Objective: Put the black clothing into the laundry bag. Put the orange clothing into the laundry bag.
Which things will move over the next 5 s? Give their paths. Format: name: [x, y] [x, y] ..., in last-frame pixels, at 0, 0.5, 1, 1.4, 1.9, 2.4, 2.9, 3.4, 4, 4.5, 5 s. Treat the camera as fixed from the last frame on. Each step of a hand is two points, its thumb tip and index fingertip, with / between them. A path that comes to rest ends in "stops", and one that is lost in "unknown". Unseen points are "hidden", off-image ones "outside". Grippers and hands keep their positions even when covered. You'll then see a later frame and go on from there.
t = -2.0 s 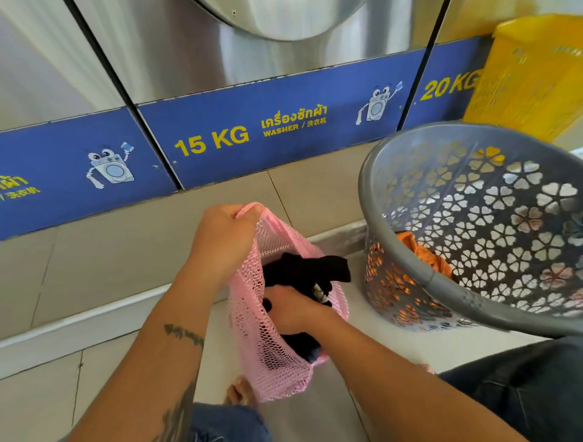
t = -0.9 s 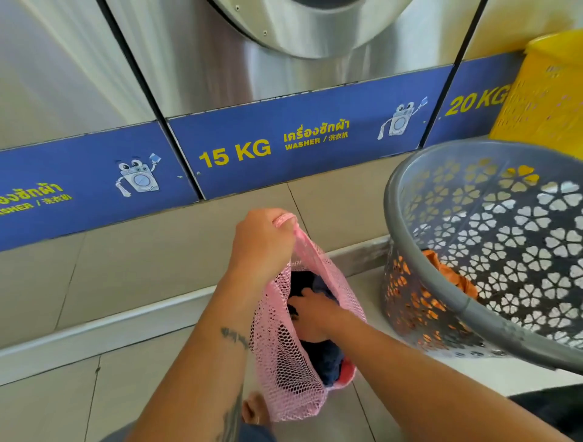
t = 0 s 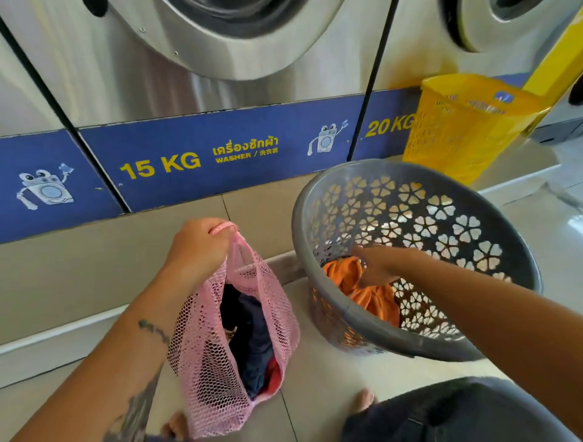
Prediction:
pink mesh laundry bag: [228, 337] [236, 311] [241, 315] [239, 307] [233, 319] [211, 370] [147, 379] [140, 371] [171, 354] [172, 355] [173, 347]
black clothing: [241, 328] [246, 307] [251, 312] [251, 308] [244, 320] [226, 356] [185, 317] hidden hidden hidden hidden
orange clothing: [363, 290] [361, 299] [360, 306] [365, 306] [351, 289] [347, 249] [209, 396] [202, 353] [216, 340] [223, 331] [223, 315]
left hand: [232, 225]/[244, 231] [247, 225]/[258, 234] [248, 233]/[261, 241] [248, 234]/[259, 240] [237, 235]/[250, 241] [208, 257]/[220, 263] [179, 270]/[185, 281] [181, 278]/[187, 283] [164, 237]/[182, 232] [162, 235]/[179, 227] [176, 232]/[192, 226]

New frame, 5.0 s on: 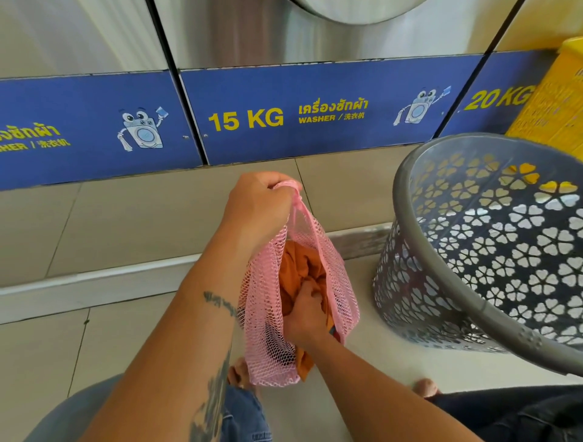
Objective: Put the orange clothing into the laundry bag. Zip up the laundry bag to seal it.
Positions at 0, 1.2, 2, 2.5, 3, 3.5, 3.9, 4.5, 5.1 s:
pink mesh laundry bag: [278, 301] [291, 341] [285, 352] [299, 347] [302, 339] [304, 339] [297, 336] [296, 340] [292, 346]
black clothing: hidden [328, 368] [326, 376] [334, 369] [333, 364] [336, 334] [300, 372] [300, 364] [281, 363]
orange clothing: [301, 278] [300, 308] [306, 325] [323, 320] [328, 321] [289, 320] [287, 320] [276, 326] [288, 317]
left hand: [290, 185]/[305, 182] [279, 232]/[293, 227] [292, 248]/[291, 247] [280, 241]/[287, 251] [287, 228]/[297, 239] [301, 251]/[322, 223] [266, 217]/[279, 224] [287, 257]/[299, 252] [316, 279]/[318, 287]
right hand: [267, 310]/[306, 278] [317, 238]/[297, 218] [294, 251]/[288, 246] [327, 251]/[322, 251] [333, 252]/[329, 256] [351, 265]/[345, 269] [347, 306]/[340, 307] [357, 311]/[351, 309] [341, 313]/[337, 314]

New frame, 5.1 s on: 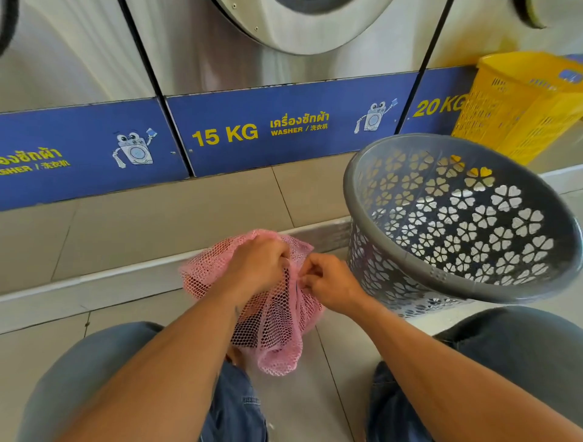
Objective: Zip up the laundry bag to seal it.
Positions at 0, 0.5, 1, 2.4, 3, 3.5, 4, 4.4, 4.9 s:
pink mesh laundry bag: [269, 310] [262, 290] [280, 296] [292, 324] [300, 327] [297, 326] [291, 326] [296, 327] [296, 329]
black clothing: [260, 324] [252, 314] hidden [299, 341] [303, 341] [299, 341] [292, 340] [297, 341] [297, 343]
left hand: [285, 254]/[287, 261] [265, 232]/[268, 224] [304, 282]/[303, 266] [269, 244]/[281, 242] [286, 284]/[291, 258] [292, 247]/[305, 266] [287, 253]/[298, 261] [288, 284]/[296, 251] [296, 284]/[304, 253]
right hand: [309, 283]/[303, 281] [313, 283]/[309, 287] [316, 239]/[314, 238] [300, 276]/[297, 276] [313, 266]/[305, 265] [300, 264]/[297, 267] [301, 270]/[292, 272] [306, 267]/[295, 265] [312, 270]/[299, 268]

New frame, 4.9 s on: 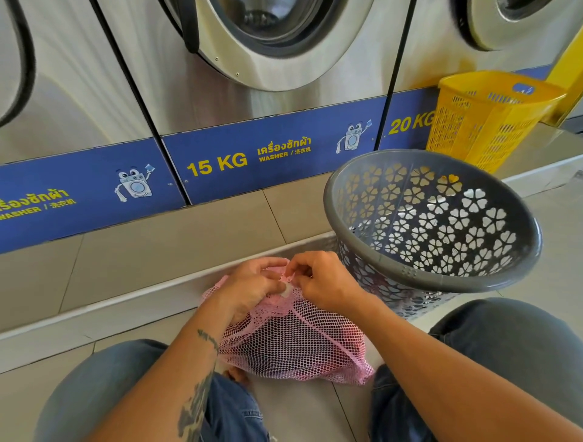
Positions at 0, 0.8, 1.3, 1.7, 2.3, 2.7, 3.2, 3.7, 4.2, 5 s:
left hand: [285, 292]/[291, 264] [285, 284]/[287, 259] [285, 290]/[284, 258] [283, 290]/[284, 262] [281, 292]/[285, 264] [282, 287]/[279, 263] [282, 285]/[283, 265] [282, 281]/[278, 277] [276, 277]/[277, 291] [282, 277]/[285, 281]

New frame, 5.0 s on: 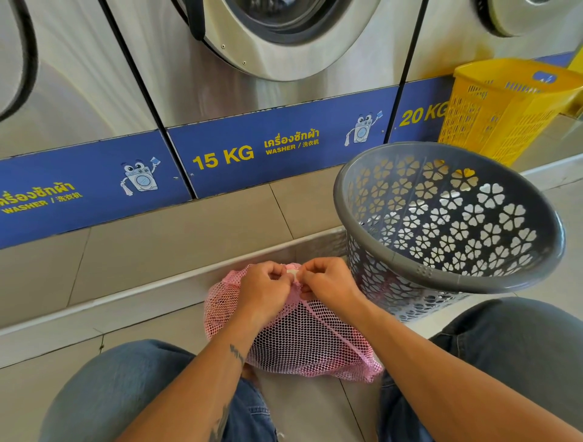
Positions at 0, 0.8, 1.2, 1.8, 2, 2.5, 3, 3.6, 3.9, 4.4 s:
right hand: [302, 277]/[296, 280] [304, 283]/[298, 287] [297, 283]/[295, 281] [300, 281]/[297, 275] [303, 280]/[295, 274] [302, 275]/[300, 273] [304, 270]/[303, 271] [298, 272]/[298, 275] [305, 277]/[303, 283] [301, 276]/[301, 282]

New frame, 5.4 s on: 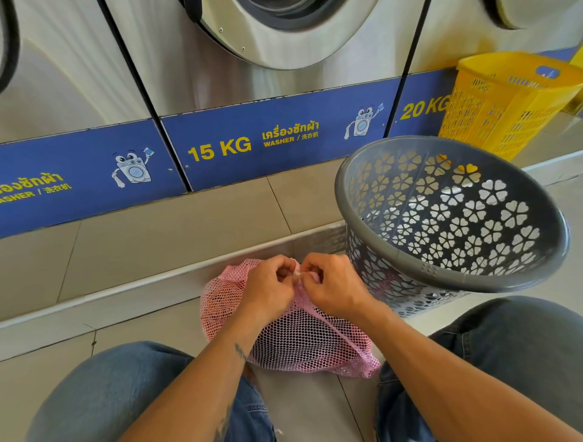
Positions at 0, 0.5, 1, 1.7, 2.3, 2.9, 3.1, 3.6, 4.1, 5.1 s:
left hand: [294, 276]/[301, 273] [295, 275]/[297, 277] [292, 270]/[300, 271] [293, 273]/[298, 283] [292, 275]/[292, 281] [291, 273]/[292, 280] [299, 274]/[301, 274] [282, 275]/[294, 271] [280, 276]/[289, 276] [277, 335]/[256, 288]
right hand: [307, 274]/[303, 279] [305, 273]/[312, 279] [304, 269]/[309, 275] [307, 268]/[304, 272] [299, 272]/[299, 275] [297, 269]/[303, 275] [290, 265]/[302, 274] [300, 272]/[309, 276] [296, 274]/[301, 278] [305, 335]/[315, 284]

